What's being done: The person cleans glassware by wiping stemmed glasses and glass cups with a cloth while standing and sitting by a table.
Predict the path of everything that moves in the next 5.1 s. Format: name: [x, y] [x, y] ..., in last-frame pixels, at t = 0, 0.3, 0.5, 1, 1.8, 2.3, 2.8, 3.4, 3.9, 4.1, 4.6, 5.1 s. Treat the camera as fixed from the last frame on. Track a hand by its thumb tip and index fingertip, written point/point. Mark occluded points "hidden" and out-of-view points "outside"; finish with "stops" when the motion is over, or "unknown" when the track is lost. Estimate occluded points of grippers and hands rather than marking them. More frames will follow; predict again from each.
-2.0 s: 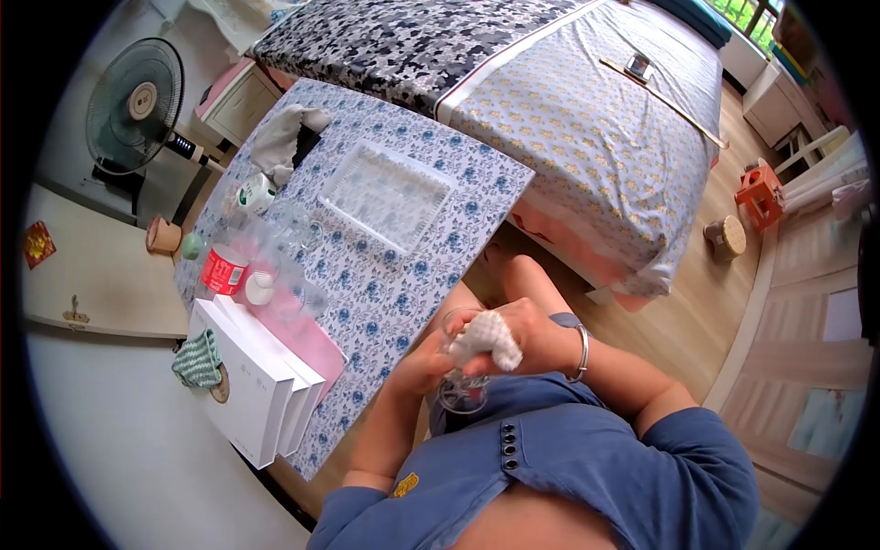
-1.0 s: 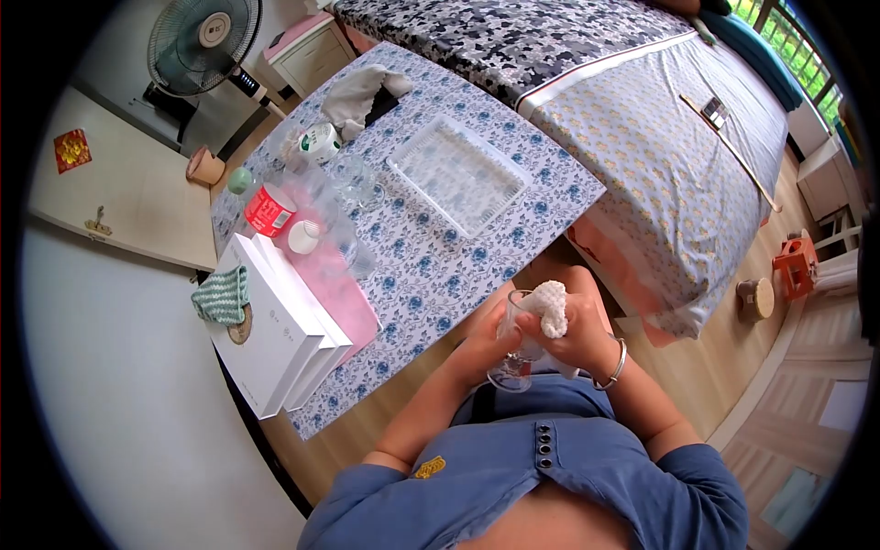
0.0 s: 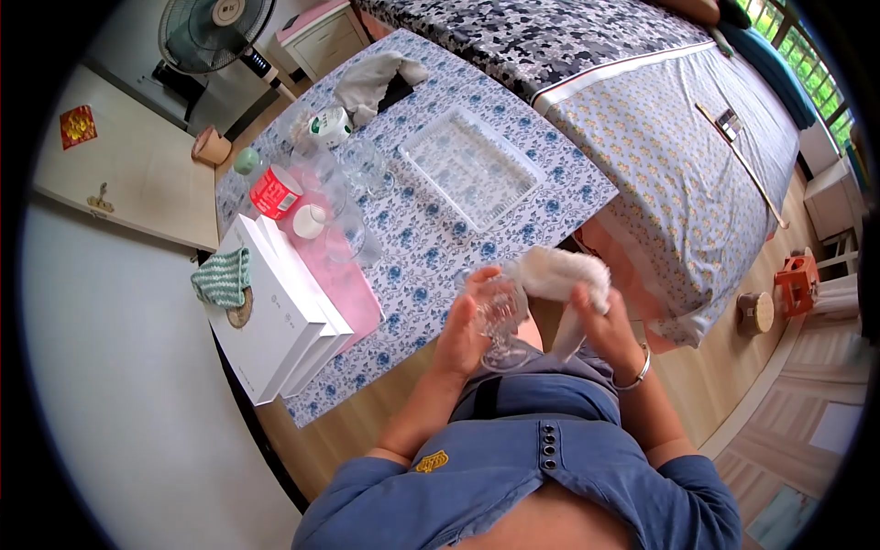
clear stemmed glass: [500, 313] [496, 291] [492, 298] [539, 346] [478, 287] [432, 270] [430, 249] [453, 240] [492, 278] [484, 261] [423, 155] [412, 91]
white wiping cloth: [564, 278] [538, 308] [535, 330] [538, 400] [542, 317] [508, 261] [562, 210] [493, 207] [504, 253] [490, 242] [451, 173] [448, 112]
white plastic slotted tray: [472, 168] [472, 168] [472, 168] [472, 168] [472, 168] [469, 164] [477, 146] [449, 139] stops
left hand: [460, 296]/[497, 273] [491, 295]/[479, 260] [487, 311]/[478, 259] [552, 381]/[526, 302] [500, 311]/[458, 257] [453, 281]/[406, 245] [453, 256]/[406, 226] [477, 252]/[426, 217] [499, 291]/[478, 238] [484, 276]/[458, 229] [434, 169]/[384, 141] [423, 96]/[382, 84]
right hand: [569, 290]/[559, 276] [521, 327]/[506, 299] [546, 294]/[510, 303] [519, 330]/[515, 319] [524, 310]/[535, 314] [482, 233]/[493, 225] [550, 174]/[544, 171] [499, 170]/[490, 168] [495, 257]/[500, 245] [481, 245]/[489, 232] [426, 147]/[432, 126] [416, 83]/[421, 67]

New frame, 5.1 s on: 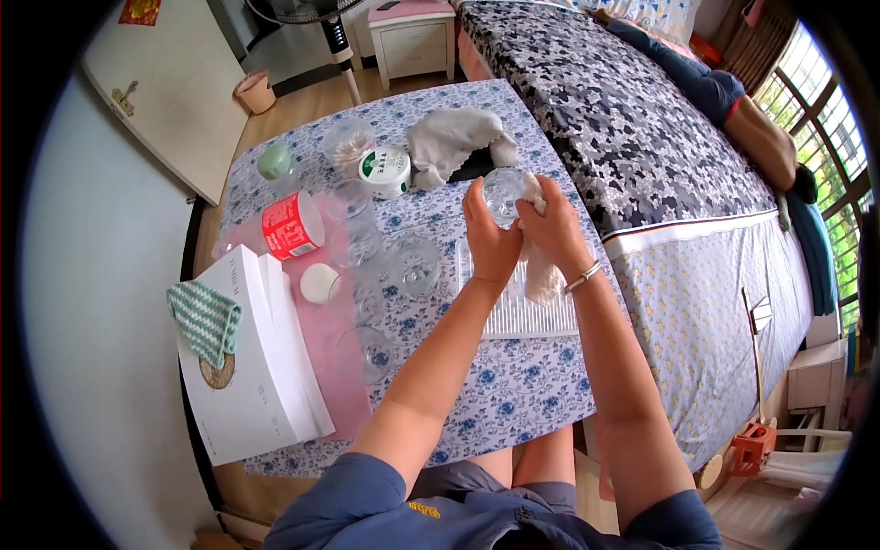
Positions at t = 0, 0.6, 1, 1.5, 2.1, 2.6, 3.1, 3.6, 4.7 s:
clear stemmed glass: [506, 197] [488, 195] stops
white wiping cloth: [540, 258] [534, 241] [567, 364] [556, 421] [502, 473] [491, 474] [495, 505] [499, 490] [507, 502]
white plastic slotted tray: [523, 297] [523, 297] [529, 288] [509, 346] stops
clear glass cup: [364, 355] [364, 355] [364, 355] [364, 355] [364, 355] [364, 355] [364, 355] [375, 363] [485, 506]
left hand: [520, 217]/[480, 178] [508, 206]/[463, 180] [520, 299]/[510, 272] [488, 410]/[479, 390] [468, 449]/[475, 439] [439, 432]/[445, 433] [410, 420]/[372, 399] [406, 380]/[347, 352] [487, 525]/[496, 485]
right hand: [522, 202]/[534, 179] [548, 206]/[543, 191] [549, 332]/[547, 314] [554, 395]/[555, 369] [522, 465]/[519, 432] [518, 478]/[520, 465] [511, 481]/[496, 473] [525, 477]/[514, 471] [493, 516]/[501, 501]

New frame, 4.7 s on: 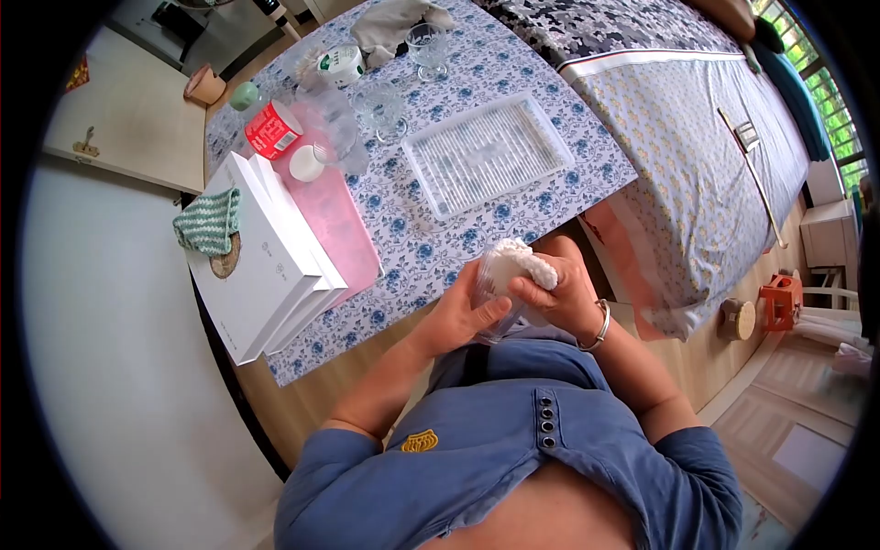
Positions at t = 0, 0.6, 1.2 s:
left hand: [504, 299]/[505, 263] [527, 319]/[503, 263] [510, 300]/[491, 248]
right hand: [507, 287]/[512, 271] [516, 284]/[519, 275] [529, 263]/[523, 250]

